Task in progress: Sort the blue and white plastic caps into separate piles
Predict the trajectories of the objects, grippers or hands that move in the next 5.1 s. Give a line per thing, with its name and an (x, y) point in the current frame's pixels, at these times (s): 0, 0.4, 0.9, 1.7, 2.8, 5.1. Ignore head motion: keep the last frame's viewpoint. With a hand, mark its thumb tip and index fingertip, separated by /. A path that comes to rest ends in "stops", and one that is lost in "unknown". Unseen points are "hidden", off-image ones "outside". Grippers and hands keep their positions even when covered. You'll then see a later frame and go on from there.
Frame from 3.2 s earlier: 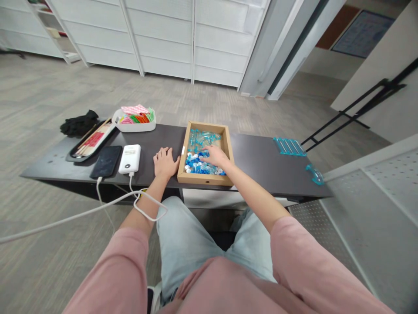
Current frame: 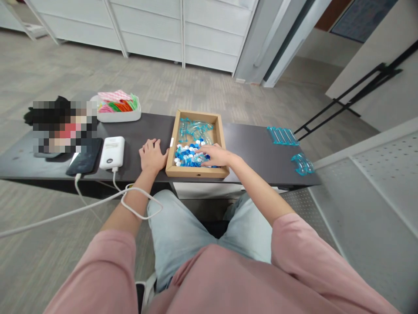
short teal track piece: (202, 152) (212, 142) (247, 147) (246, 128) stops
curved teal track piece: hidden hidden hidden hidden (219, 118) (304, 163)
right hand: (202, 165)/(195, 156) (213, 143)/(210, 141) (245, 148)/(244, 144) (242, 130)/(242, 122) (220, 119)/(217, 115) (293, 164)/(295, 162)

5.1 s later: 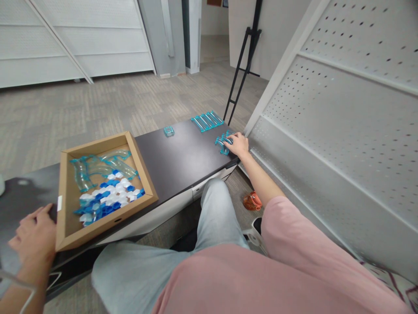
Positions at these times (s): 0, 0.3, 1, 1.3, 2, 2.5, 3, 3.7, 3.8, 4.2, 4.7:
forked teal track piece: hidden hidden hidden (111, 164) (108, 163) (126, 159) (152, 153) (186, 132) (183, 131) stops
right hand: (225, 142)/(227, 139) (227, 142)/(228, 140) (229, 136)/(229, 136) (190, 142)/(189, 142) (116, 161)/(116, 162) (133, 158)/(130, 160) (158, 161)/(151, 155) (186, 134)/(186, 131) (183, 134)/(184, 130) (179, 135)/(182, 129) (141, 142)/(143, 138)

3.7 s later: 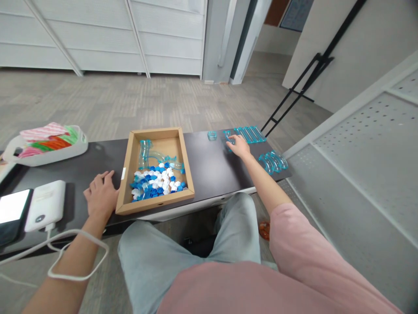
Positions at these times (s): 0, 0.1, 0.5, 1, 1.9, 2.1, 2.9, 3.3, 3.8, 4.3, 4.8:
forked teal track piece: (144, 155) (144, 155) (144, 155) (144, 155) (149, 142) (168, 136) (235, 132) (232, 136) stops
right hand: (227, 143)/(228, 139) (225, 141)/(226, 138) (221, 141)/(223, 136) (191, 140)/(193, 137) (156, 138)/(149, 140) (174, 140)/(168, 137) (233, 137)/(233, 134) (226, 139)/(227, 137) (225, 144)/(224, 140) (209, 141)/(208, 137) (149, 148)/(145, 146)

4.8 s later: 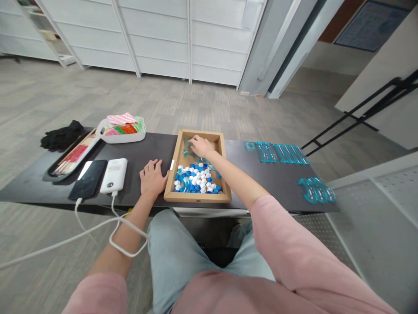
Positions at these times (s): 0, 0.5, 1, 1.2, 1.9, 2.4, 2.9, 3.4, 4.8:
short teal track piece: (188, 143) (203, 136) (250, 155) (250, 153) (247, 151) (250, 154) stops
curved teal track piece: (192, 154) (192, 154) (192, 154) (192, 154) (192, 154) (192, 154) (195, 155) (219, 163) (274, 187)
right hand: (191, 147)/(188, 144) (206, 139)/(205, 139) (252, 158)/(251, 157) (251, 156)/(250, 153) (245, 156)/(243, 146) (224, 155)/(223, 148) (207, 165)/(207, 156) (226, 166)/(222, 160) (271, 194)/(267, 188)

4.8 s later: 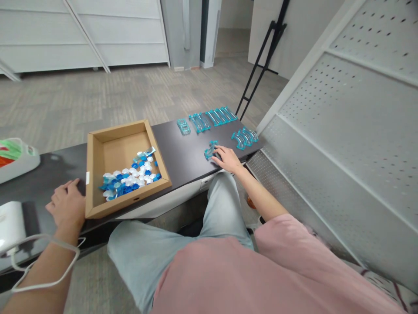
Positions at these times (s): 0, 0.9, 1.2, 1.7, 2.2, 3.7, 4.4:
curved teal track piece: (212, 151) (232, 141) stops
curved teal track piece: (145, 156) (145, 156) (145, 156) (145, 156) (145, 156) (184, 136) (222, 148)
left hand: (80, 186)/(78, 181) (91, 192)/(80, 180) (87, 188)/(79, 181) (83, 181)/(78, 181) stops
right hand: (212, 157)/(209, 154) (226, 150)/(225, 142) (227, 150)/(226, 142) (185, 145)/(187, 134) (179, 139)/(183, 130) (188, 139)/(190, 141) (227, 157)/(221, 152)

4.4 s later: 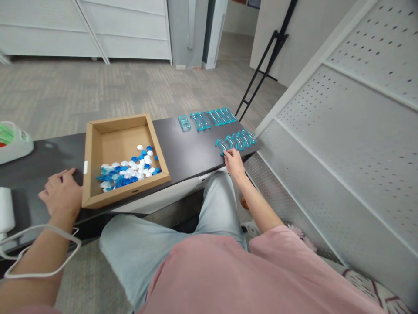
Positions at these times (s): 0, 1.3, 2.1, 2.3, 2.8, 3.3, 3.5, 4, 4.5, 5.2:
curved teal track piece: (115, 177) (139, 166) (146, 148) (185, 147) (215, 150) stops
left hand: (80, 173)/(73, 172) (82, 177)/(71, 170) (81, 177)/(72, 169) (83, 175)/(73, 170) (81, 173)/(72, 172) (81, 171)/(73, 171) (80, 172)/(72, 172) (92, 180)/(83, 167) (102, 180)/(105, 172) (78, 179)/(73, 171)
right hand: (225, 156)/(219, 151) (138, 168)/(134, 166) (145, 164)/(151, 154) (184, 160)/(186, 154) (215, 159)/(215, 156) (214, 159)/(212, 151) (216, 158)/(214, 151) (197, 194)/(192, 195) (208, 199)/(203, 192) (194, 185)/(189, 187)

